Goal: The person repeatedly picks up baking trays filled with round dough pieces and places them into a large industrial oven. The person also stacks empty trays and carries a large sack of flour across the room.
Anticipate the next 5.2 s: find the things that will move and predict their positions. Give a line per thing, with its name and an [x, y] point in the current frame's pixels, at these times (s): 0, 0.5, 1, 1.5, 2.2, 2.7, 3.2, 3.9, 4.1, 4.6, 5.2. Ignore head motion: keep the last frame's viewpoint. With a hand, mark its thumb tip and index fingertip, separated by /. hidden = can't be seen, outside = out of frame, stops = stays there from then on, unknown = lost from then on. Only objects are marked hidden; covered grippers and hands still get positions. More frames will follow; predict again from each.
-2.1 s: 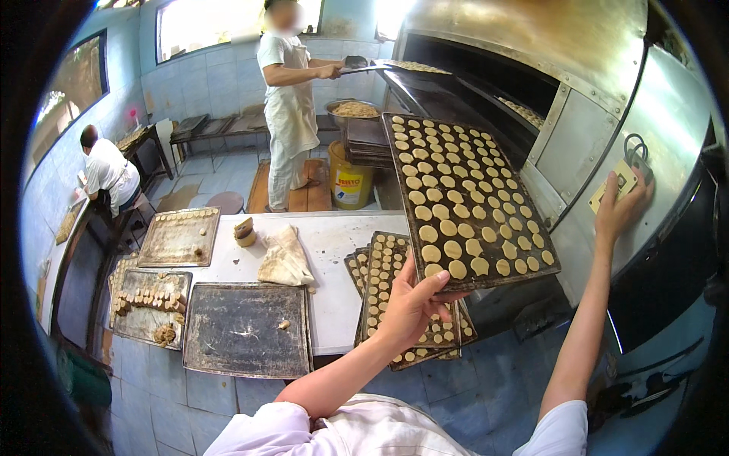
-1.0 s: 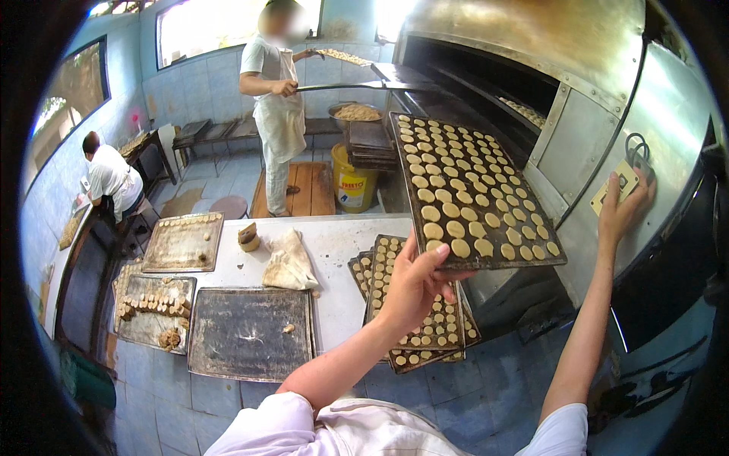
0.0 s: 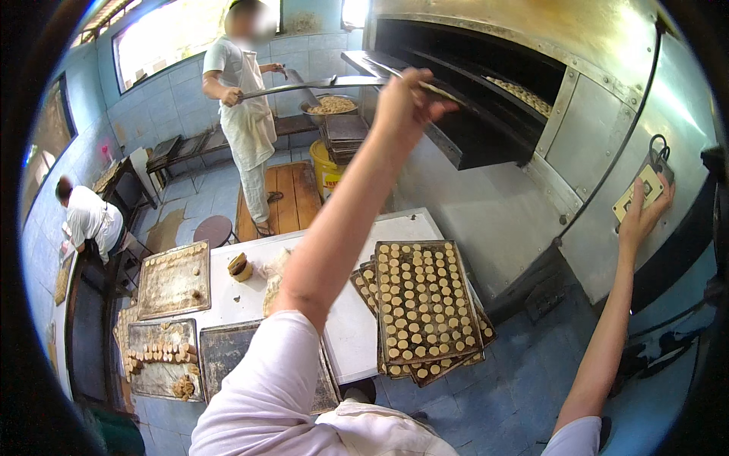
baking tray of dough rounds: [431, 88] [421, 90] [422, 103] hidden hidden hidden hidden hidden hidden hidden hidden
baking tray of dough rounds: [424, 299] [424, 299] [424, 299] [422, 299] [457, 275] [474, 238] [577, 212] [524, 255] [460, 280] [270, 317] [204, 348]
baking tray of dough rounds: [367, 283] [367, 283] [367, 283] [367, 283] [367, 283] [367, 283] [367, 283] [367, 283] [367, 283] [367, 283] [427, 311]
left hand: [423, 75]/[427, 79] [385, 74]/[391, 82] [392, 235]/[385, 223] [380, 358]/[374, 360] [409, 299]/[414, 289] [268, 254]/[338, 212] [339, 197]/[455, 189] [250, 324]/[336, 233] [210, 346]/[267, 287] [192, 445]/[181, 405] outside/[174, 450]
right hand: [641, 179]/[661, 173] [640, 177]/[660, 173] [635, 176]/[658, 171] [629, 167]/[646, 161] [630, 167]/[647, 163] [631, 171]/[652, 166] [529, 176]/[525, 167] [601, 227]/[588, 201] [554, 242]/[538, 230] [473, 319]/[474, 321] [474, 307]/[475, 308]

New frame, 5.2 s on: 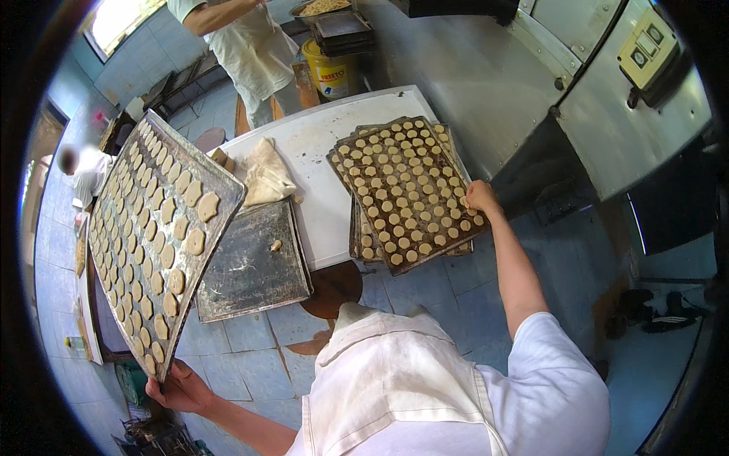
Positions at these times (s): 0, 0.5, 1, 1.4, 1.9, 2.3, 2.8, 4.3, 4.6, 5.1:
baking tray of dough rounds: [150, 234] [136, 261] [165, 183] outside outside outside outside hidden hidden hidden
baking tray of dough rounds: [410, 192] [409, 191] [410, 190] [410, 190] [410, 190] [410, 190] [410, 190] [392, 150] [316, 84] outside
left hand: [153, 382]/[140, 348] [159, 415]/[142, 385] [144, 355]/[130, 315] [90, 125]/[129, 68] outside outside outside [331, 191]/[338, 173] [183, 160]/[206, 131] unknown
right hand: [467, 193]/[468, 194] [447, 150]/[451, 150] [364, 192]/[357, 180] [610, 65]/[630, 40] unknown

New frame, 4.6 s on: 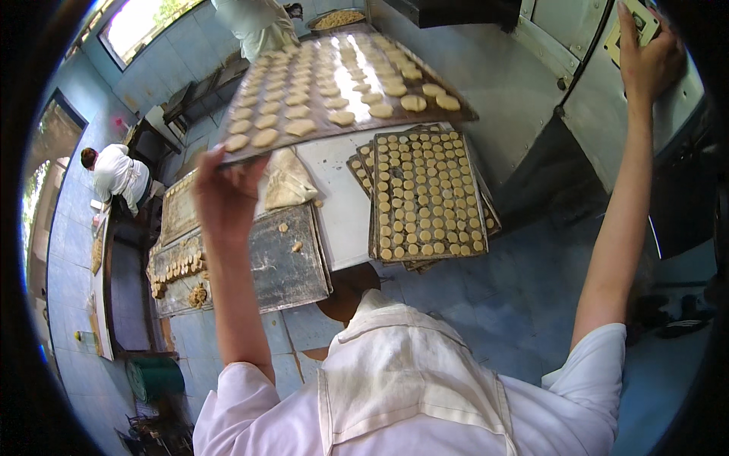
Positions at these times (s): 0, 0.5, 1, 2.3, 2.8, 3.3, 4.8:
baking tray of dough rounds: [336, 91] outside outside outside outside hidden hidden
left hand: [216, 153]/[238, 129] [116, 7]/outside [108, 83]/[180, 20] [345, 1]/outside [345, 326]/[343, 326] [337, 380]/[336, 379] [289, 359]/[291, 357]

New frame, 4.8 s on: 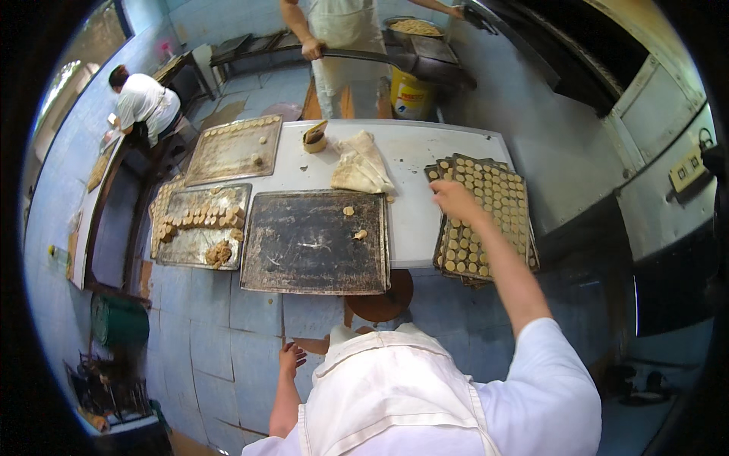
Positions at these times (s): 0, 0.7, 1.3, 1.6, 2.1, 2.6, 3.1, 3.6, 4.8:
stack of dough-filled baking trays: [483, 219] [483, 219] [483, 219] [483, 219] [483, 219] [479, 223] [477, 225] [477, 233] [314, 219]
small dough scrap: [360, 235] [358, 231] [285, 225] [250, 221] hidden hidden hidden hidden hidden
small dough scrap: [349, 211] [349, 211] [345, 206] [253, 222] hidden hidden hidden hidden hidden
left hand: [296, 346]/[295, 344] [341, 398]/[338, 396] [266, 344]/[266, 344] [278, 337]/[278, 335] [305, 307]/[307, 305] [443, 213]/[426, 220] [439, 219]/[427, 229] [444, 209]/[434, 226] [261, 211]/[263, 236]
right hand: [437, 198]/[432, 184] [365, 235]/[364, 231] [350, 212]/[351, 209] [258, 230]/[263, 231] [328, 254]/[323, 245] [526, 229]/[525, 232] [516, 218]/[515, 228] [528, 233]/[518, 245] [363, 192]/[366, 216]

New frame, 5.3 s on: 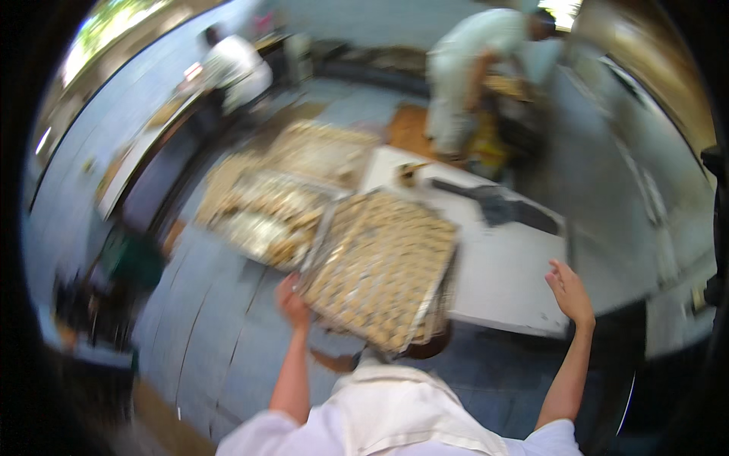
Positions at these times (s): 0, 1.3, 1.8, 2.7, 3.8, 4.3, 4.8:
printed flour sack cloth: hidden hidden [257, 397] [120, 365] [89, 371] [91, 391] [85, 384]
left hand: [324, 259]/[322, 255] [330, 363]/[347, 356] [242, 390]/[248, 381] [123, 388]/[127, 381] [97, 380]/[98, 382] [89, 394]/[93, 395] [97, 401]/[99, 403]

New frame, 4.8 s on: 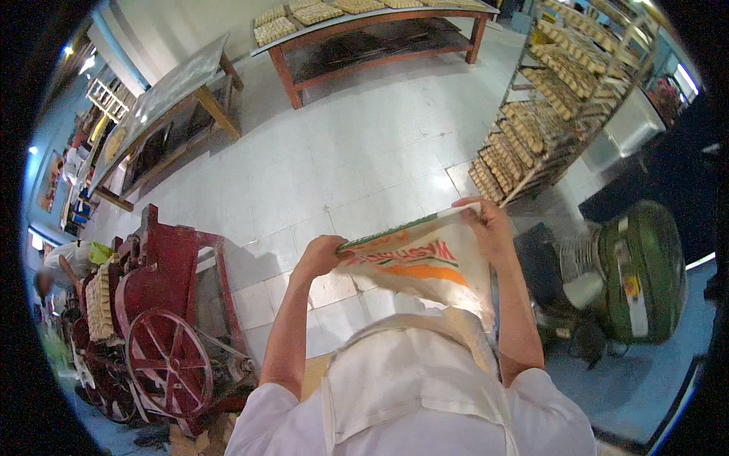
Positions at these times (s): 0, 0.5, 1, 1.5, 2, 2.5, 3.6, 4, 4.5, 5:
printed flour sack cloth: [419, 260] [391, 118] [440, 63] [465, 23] [485, 13] [526, 15] [534, 6] [527, 4] [527, 10] [548, 24]
left hand: [352, 252]/[346, 249] [331, 132]/[329, 130] [428, 40]/[431, 35] [464, 25]/[462, 22] [495, 15]/[494, 16] [517, 17]/[517, 18] [521, 3]/[521, 3] [516, 0]/[516, 1] [524, 7]/[525, 8] [556, 26]/[558, 27]
right hand: [462, 212]/[454, 208] [448, 95]/[450, 102] [472, 82]/[481, 83] [467, 19]/[467, 20] [499, 14]/[499, 15] [533, 10]/[534, 11] [550, 8]/[550, 10] [541, 7]/[542, 8] [531, 13]/[532, 15] [553, 27]/[554, 28]

